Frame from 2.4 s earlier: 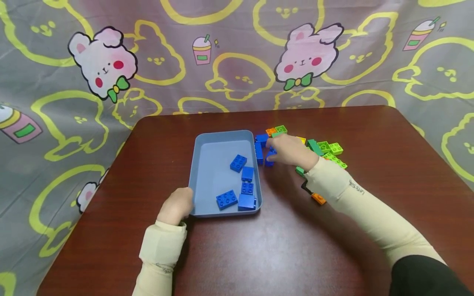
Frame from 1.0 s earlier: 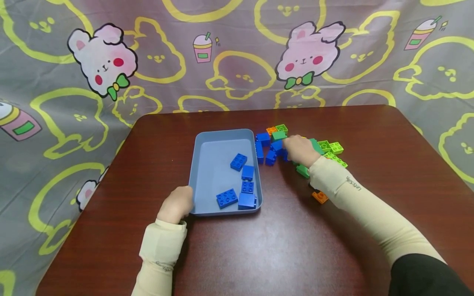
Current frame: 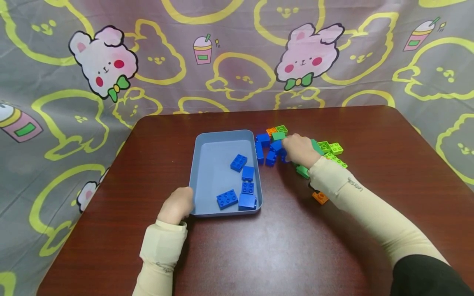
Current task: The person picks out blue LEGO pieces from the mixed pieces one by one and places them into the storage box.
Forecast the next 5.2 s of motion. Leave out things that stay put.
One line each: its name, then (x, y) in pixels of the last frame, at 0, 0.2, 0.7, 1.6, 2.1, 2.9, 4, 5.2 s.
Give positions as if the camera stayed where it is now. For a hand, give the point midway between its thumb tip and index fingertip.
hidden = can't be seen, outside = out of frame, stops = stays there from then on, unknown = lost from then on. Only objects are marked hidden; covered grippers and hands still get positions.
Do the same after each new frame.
small blue LEGO brick: (284, 155) (281, 153) (270, 157) (247, 163) (237, 173) (233, 181) stops
right hand: (286, 157) (284, 155) (272, 153) (246, 162) (236, 171) (231, 180) (231, 185) (257, 156)

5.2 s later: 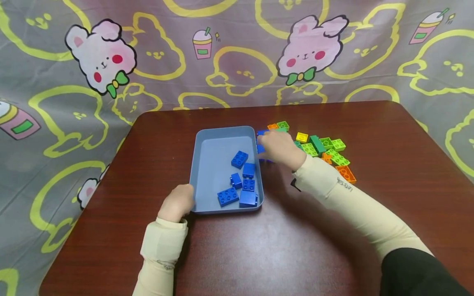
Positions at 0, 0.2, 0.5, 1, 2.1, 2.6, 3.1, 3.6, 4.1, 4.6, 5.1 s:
small blue LEGO brick: (272, 155) (272, 155) (272, 155) (271, 155) (270, 153) (265, 150) (260, 151) (249, 154) (236, 161) (229, 168) (226, 172)
right hand: (258, 153) (267, 154) (273, 155) (270, 156) (270, 155) (266, 151) (259, 150) (249, 155) (238, 160) (227, 165) (224, 170)

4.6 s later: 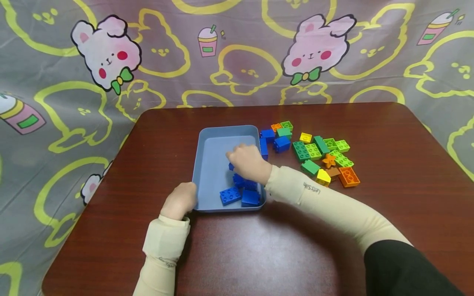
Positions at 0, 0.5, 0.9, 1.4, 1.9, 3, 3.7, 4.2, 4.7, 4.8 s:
right hand: (231, 164) (227, 169) (228, 169) (229, 171) (234, 165) (277, 147) (278, 144) stops

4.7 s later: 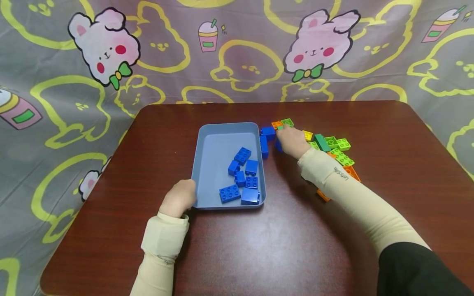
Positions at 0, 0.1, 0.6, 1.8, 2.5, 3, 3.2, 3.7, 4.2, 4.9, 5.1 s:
tall blue LEGO brick: (279, 145) (279, 144) (276, 140) (232, 153) (219, 171) (216, 176) (215, 179) (216, 184) (217, 184) (220, 181) (220, 181)
right hand: (282, 142) (282, 142) (278, 137) (233, 153) (218, 168) (215, 173) (213, 175) (215, 182) (216, 182) (231, 160) (242, 150)

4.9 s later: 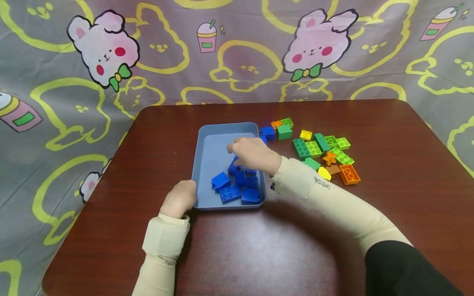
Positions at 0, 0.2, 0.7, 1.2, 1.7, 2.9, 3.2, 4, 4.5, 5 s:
long blue LEGO brick: (264, 140) (264, 140) (264, 140) (264, 140) (264, 146) (264, 131) (255, 126) (239, 133) (232, 141) (227, 148)
right hand: (231, 160) (243, 150) (263, 144) (265, 146) (262, 145) (271, 136) (263, 130) (246, 135) (238, 141) (233, 146)

